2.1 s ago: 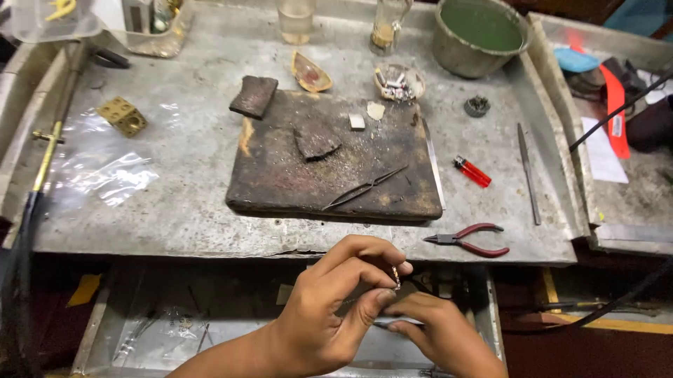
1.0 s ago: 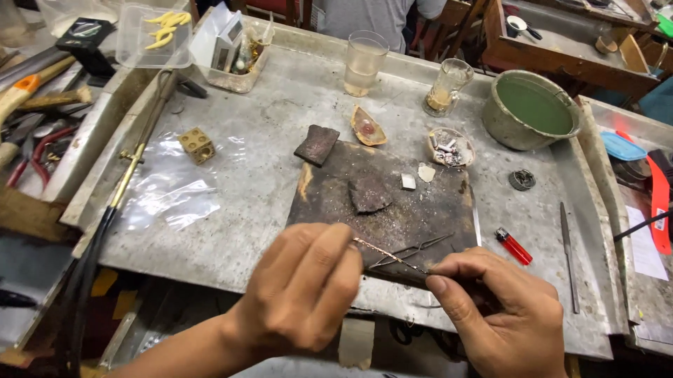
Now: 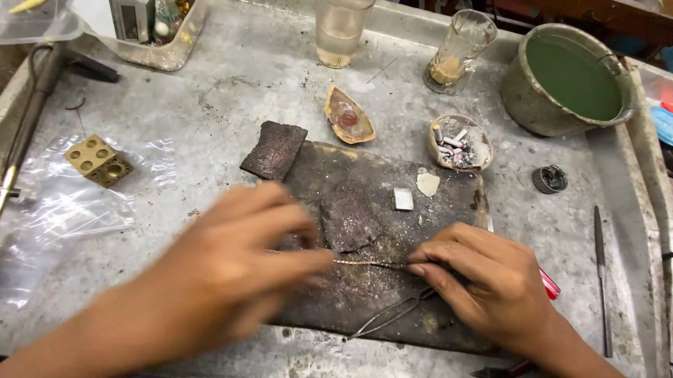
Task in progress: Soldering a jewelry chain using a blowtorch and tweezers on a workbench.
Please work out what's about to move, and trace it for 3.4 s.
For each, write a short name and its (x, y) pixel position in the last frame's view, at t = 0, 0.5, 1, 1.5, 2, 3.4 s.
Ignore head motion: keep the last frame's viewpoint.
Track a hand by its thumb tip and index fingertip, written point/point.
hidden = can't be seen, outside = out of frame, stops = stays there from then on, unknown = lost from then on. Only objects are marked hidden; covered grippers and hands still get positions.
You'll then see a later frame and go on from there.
thin copper-colored chain: (355, 262) (382, 271) (377, 265) (378, 263) (377, 260) (255, 243)
left hand: (303, 270)/(329, 259) (372, 267)/(367, 267) (366, 261)/(354, 265) (361, 252)/(352, 266) (357, 252)/(352, 263) (363, 250)/(351, 259)

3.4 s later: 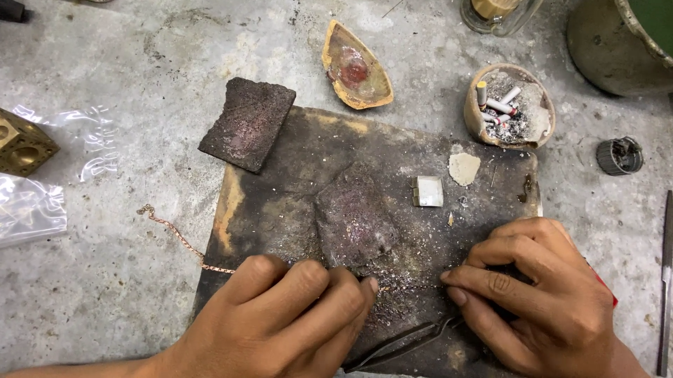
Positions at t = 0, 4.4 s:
thin copper-colored chain: (216, 268) (325, 275)
brass blowtorch: (8, 8) outside
left hand: (374, 285)/(356, 294) outside
right hand: (450, 286)/(445, 276) outside

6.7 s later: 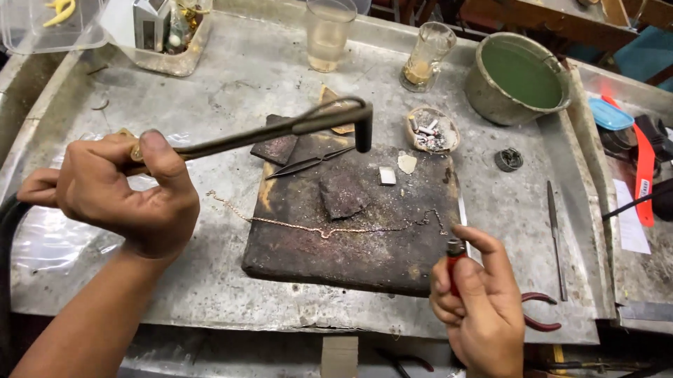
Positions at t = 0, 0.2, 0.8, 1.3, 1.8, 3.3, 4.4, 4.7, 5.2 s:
brass blowtorch: (226, 142) (190, 163) (246, 132) (264, 171) (256, 163) (236, 134) (251, 153) stops
red lighter: (455, 266) (432, 259) (434, 265) (405, 230) (508, 231) (507, 206) stops
long silver tweezers: (463, 213) (463, 213) (463, 213) (463, 213) (463, 213) (455, 156) (437, 176) stops
left hand: (144, 138)/(143, 170) (80, 165)/(104, 217) (151, 116)/(149, 123) (180, 151)/(168, 177) (167, 154)/(164, 173) (148, 120)/(144, 127) (160, 137)/(152, 138) (153, 142)/(150, 139) (151, 141)/(149, 139)
right hand: (461, 264)/(454, 228) (439, 258)/(431, 227) (439, 266)/(432, 237) (411, 231)/(411, 225) (495, 225)/(499, 207) (458, 145)/(451, 142) (425, 162)/(429, 159) stops

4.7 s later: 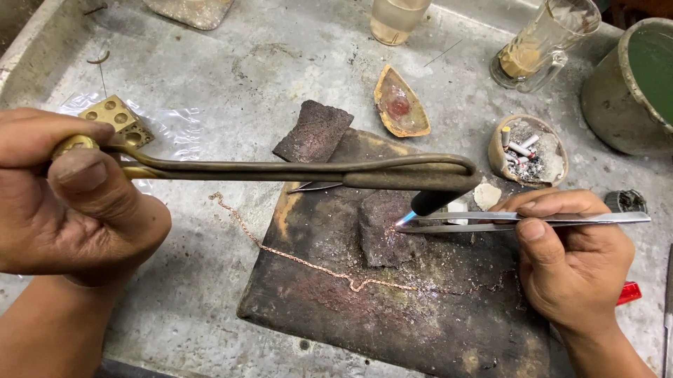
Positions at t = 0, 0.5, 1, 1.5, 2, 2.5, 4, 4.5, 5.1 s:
brass blowtorch: (258, 171) (258, 170) (258, 169) (259, 168) (258, 167) (257, 160) hidden (298, 202) (320, 219)
long silver tweezers: (524, 222) (522, 221) (524, 222) (524, 221) (523, 223) (528, 221) (614, 222) (579, 237) (570, 245)
right hand: (528, 220)/(535, 213) (527, 219)/(532, 212) (527, 220)/(532, 213) (528, 219)/(531, 213) (526, 218)/(529, 212) (536, 218)/(537, 210) (609, 220)/(598, 214) (598, 226)/(576, 218) (585, 230)/(567, 215)

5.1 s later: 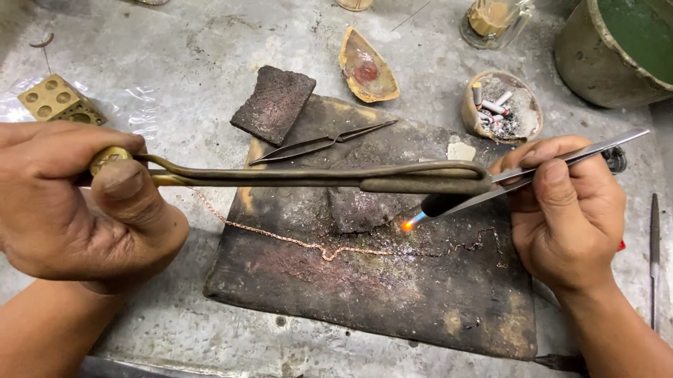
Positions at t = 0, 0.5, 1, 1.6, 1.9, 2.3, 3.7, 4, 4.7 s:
brass blowtorch: (273, 178) (264, 174) (254, 169) (259, 169) (274, 179) (276, 189) (268, 199) (266, 182) (256, 176)
long silver tweezers: (531, 173) (583, 174) (567, 168) (566, 172) (539, 180) (530, 183) (512, 187) (535, 168) (563, 168)
left hand: (118, 158)/(126, 146) (111, 153)/(123, 140) (100, 152)/(112, 136) (114, 149)/(124, 138) (130, 154)/(137, 148) (133, 163)/(139, 151) (120, 173)/(134, 149) (114, 162)/(127, 143) (114, 149)/(124, 135)
right hand: (554, 169)/(537, 159) (588, 169)/(578, 163) (573, 164)/(562, 159) (586, 167)/(569, 162) (559, 174)/(536, 170) (552, 176)/(529, 172) (525, 182)/(509, 174) (590, 162)/(579, 158) (572, 166)/(562, 159)

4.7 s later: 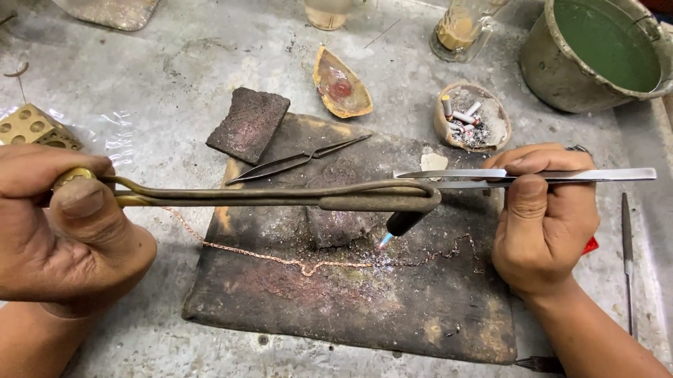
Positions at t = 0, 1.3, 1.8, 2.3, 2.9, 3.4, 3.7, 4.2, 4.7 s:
brass blowtorch: (231, 197) (249, 206) (244, 212) (245, 215) stops
long silver tweezers: (524, 177) (496, 194) (489, 198) stops
left hand: (84, 182)/(96, 165) (97, 193)/(111, 173) (86, 197)/(104, 174) (83, 202)/(106, 177) (77, 203)/(105, 181) stops
right hand: (530, 175)/(523, 168) (515, 187)/(499, 182) (502, 195)/(484, 188) (498, 196)/(481, 187) stops

